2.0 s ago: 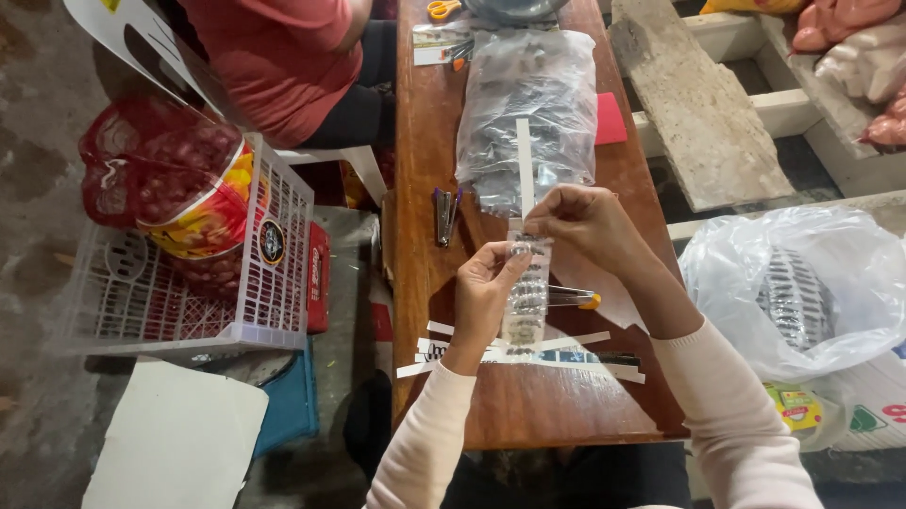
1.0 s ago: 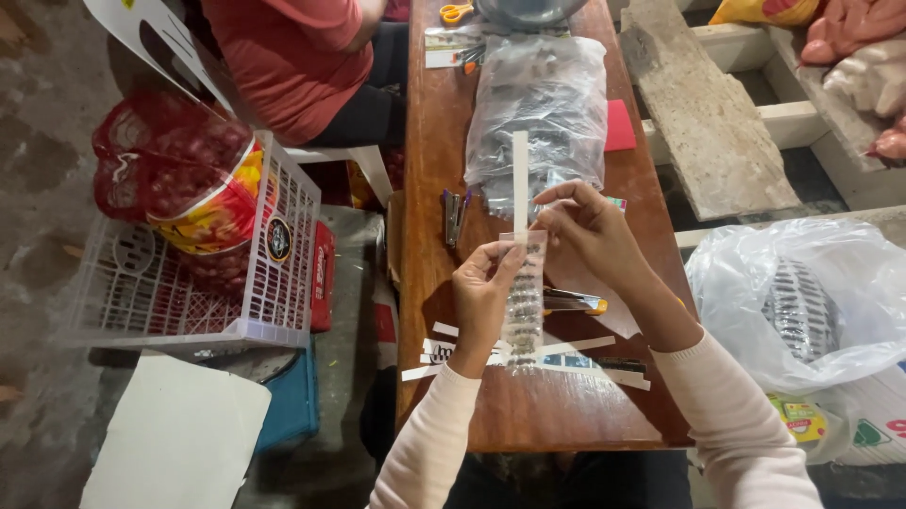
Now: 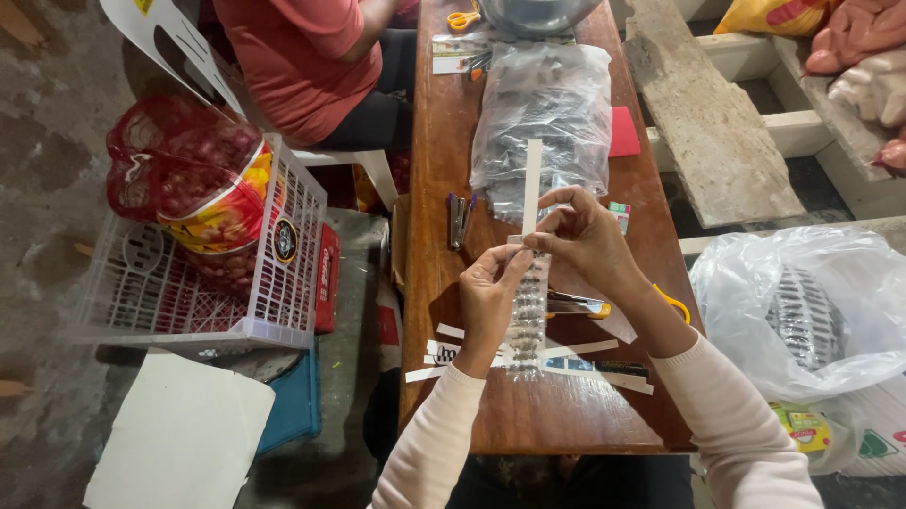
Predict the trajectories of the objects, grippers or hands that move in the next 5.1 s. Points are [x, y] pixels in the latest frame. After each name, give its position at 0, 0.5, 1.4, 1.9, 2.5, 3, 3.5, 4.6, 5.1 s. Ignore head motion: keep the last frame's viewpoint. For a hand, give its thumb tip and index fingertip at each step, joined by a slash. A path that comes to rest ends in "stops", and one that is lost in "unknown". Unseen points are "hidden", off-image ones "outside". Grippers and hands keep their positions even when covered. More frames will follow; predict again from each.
cardboard strip with attached clear sachets: [528, 286] [522, 285] [531, 290] [539, 293] [541, 293] [546, 296] [426, 296] [466, 299] [519, 287]
yellow and metal stapler: [578, 304] [578, 304] [579, 249] [566, 258] [565, 260] [569, 262] [551, 282] [586, 300] [586, 300]
small clear sachet with dark contents: hidden hidden hidden hidden hidden hidden hidden [544, 253] [563, 252]
left hand: [533, 250]/[528, 247] [526, 248]/[522, 247] [538, 257]/[534, 251] [550, 263]/[547, 255] [540, 264]/[540, 255] [549, 268]/[549, 258] [416, 296]/[425, 284] [451, 268]/[461, 267] [509, 260]/[516, 257]
right hand: [525, 245]/[539, 202] [563, 282]/[546, 272] [574, 277]/[570, 234] [548, 288]/[552, 249] [546, 286]/[552, 260] [545, 281]/[556, 259] [540, 316]/[559, 276] [571, 241]/[573, 237] [605, 247]/[603, 245]

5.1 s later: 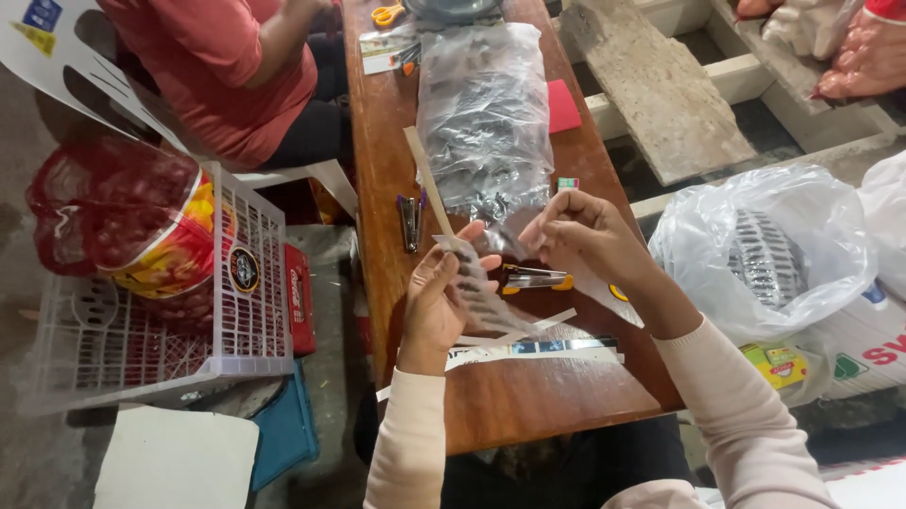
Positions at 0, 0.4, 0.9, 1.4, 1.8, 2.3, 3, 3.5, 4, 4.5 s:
cardboard strip with attached clear sachets: [469, 280] [488, 284] [490, 286] [484, 283] [493, 285] [491, 283] [493, 277] [496, 283] [508, 288] [502, 291]
small clear sachet with dark contents: [505, 238] [517, 235] [507, 229] [508, 232] [504, 235] [506, 247] [541, 232] [494, 240] [500, 242] [492, 247]
left hand: [453, 255]/[460, 250] [476, 262]/[482, 258] [475, 262]/[482, 258] [468, 261]/[474, 255] [482, 263]/[481, 260] [480, 258]/[477, 255] [487, 246]/[485, 252] [501, 251]/[497, 251] [511, 258]/[500, 257] [498, 251]/[491, 244]
right hand: [545, 226]/[543, 224] [542, 232]/[537, 225] [525, 252]/[515, 234] [522, 258]/[519, 232] [520, 259]/[517, 236] [518, 251]/[516, 239] [550, 220]/[553, 213] [492, 234]/[498, 223] [502, 238]/[506, 225] [492, 247]/[494, 232]

